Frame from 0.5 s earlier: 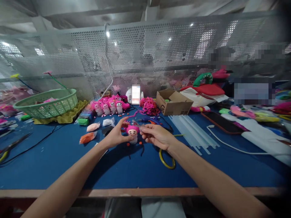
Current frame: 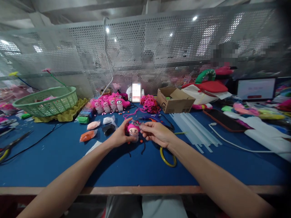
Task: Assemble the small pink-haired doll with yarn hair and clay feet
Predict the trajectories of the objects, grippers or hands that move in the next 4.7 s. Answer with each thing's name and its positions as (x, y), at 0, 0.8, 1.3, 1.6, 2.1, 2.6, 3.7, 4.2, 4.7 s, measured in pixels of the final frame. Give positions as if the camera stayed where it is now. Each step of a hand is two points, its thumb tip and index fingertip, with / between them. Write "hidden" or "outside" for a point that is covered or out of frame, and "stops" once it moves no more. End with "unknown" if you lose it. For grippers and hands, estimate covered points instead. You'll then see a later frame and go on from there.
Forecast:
left hand: (137, 140)/(133, 119) (137, 140)/(133, 119) (138, 140)/(133, 119) (138, 140)/(133, 119) (138, 141)/(134, 118) (141, 126)/(134, 112) (140, 123)/(134, 113) (140, 123)/(134, 113) (135, 126)/(131, 113)
right hand: (140, 127)/(142, 130) (139, 128)/(142, 131) (139, 127)/(142, 130) (139, 127)/(142, 131) (140, 126)/(142, 129) (140, 125)/(143, 128) (157, 106)/(158, 109) unknown

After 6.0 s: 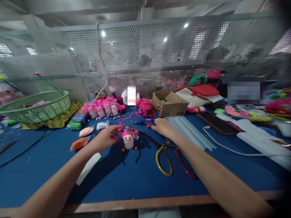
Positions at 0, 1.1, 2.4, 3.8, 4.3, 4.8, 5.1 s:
left hand: (119, 140)/(124, 128) (130, 121)/(130, 120) (127, 143)/(124, 137) (134, 168)/(130, 156) (132, 154)/(128, 164) (127, 123)/(127, 122) (123, 113)/(120, 119)
right hand: (153, 126)/(155, 125) (154, 124)/(156, 126) (138, 130)/(139, 134) (186, 152)/(181, 148) (177, 157)/(173, 154) (141, 120)/(140, 121) (132, 113)/(133, 117)

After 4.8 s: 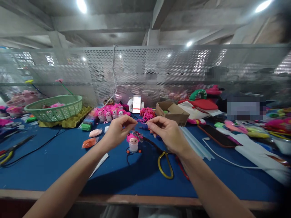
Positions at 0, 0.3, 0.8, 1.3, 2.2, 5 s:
left hand: (136, 125)/(136, 125) (132, 118)/(130, 123) (132, 117)/(129, 120) (134, 119)/(132, 120) (138, 125)/(132, 119) (137, 146)/(132, 130)
right hand: (148, 124)/(147, 125) (140, 119)/(140, 122) (136, 115)/(137, 117) (137, 114)/(137, 116) (138, 117)/(140, 123) outside

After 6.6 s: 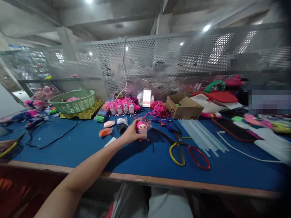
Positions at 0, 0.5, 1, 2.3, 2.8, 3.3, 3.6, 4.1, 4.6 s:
small pink-haired doll: (142, 129) (140, 128) (139, 129) (144, 130) (142, 129) (142, 129) (140, 128) (143, 111) (145, 111)
left hand: (145, 136)/(142, 120) (145, 135)/(140, 119) (144, 137)/(140, 122) (147, 122)/(146, 120) (124, 122)/(121, 130) unknown

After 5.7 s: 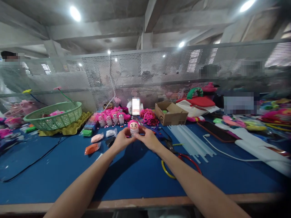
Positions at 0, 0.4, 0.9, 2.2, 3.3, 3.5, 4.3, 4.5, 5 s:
small pink-haired doll: (134, 128) (132, 142) (134, 142) stops
small bundle of pink yarn: (128, 133) (128, 133) (128, 133) (128, 132) (137, 148) (137, 149) (139, 150) stops
left hand: (138, 138)/(134, 131) (136, 155)/(135, 144) (135, 151)/(134, 143) (126, 135)/(126, 135) (141, 158)/(138, 147) (142, 152)/(138, 149) (138, 152)/(137, 151) (137, 150)/(137, 150) (136, 153)/(135, 153)
right hand: (134, 135)/(133, 128) (138, 157)/(133, 151) (151, 148)/(148, 147) (152, 135)/(152, 136) (139, 148)/(139, 149) (139, 151)/(140, 152) (138, 152)/(140, 152) (139, 151)/(138, 150) (137, 153)/(138, 152)

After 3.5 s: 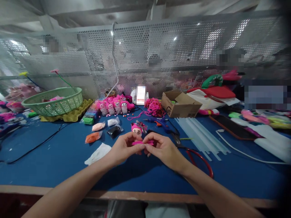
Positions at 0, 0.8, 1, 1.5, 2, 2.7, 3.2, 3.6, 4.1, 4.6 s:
small bundle of pink yarn: (141, 143) (144, 144) (143, 142) (142, 144) (141, 141) (137, 128) stops
left hand: (147, 147)/(142, 142) (142, 145)/(140, 144) (141, 143)/(140, 142) (139, 146)/(138, 146) (140, 144)/(138, 142) (134, 129)/(135, 130) (135, 129)/(136, 130) stops
right hand: (143, 145)/(144, 145) (142, 145)/(143, 145) (142, 144)/(141, 142) (140, 146)/(141, 145) (140, 141)/(141, 142) (141, 130)/(140, 131) (142, 129)/(141, 131) stops

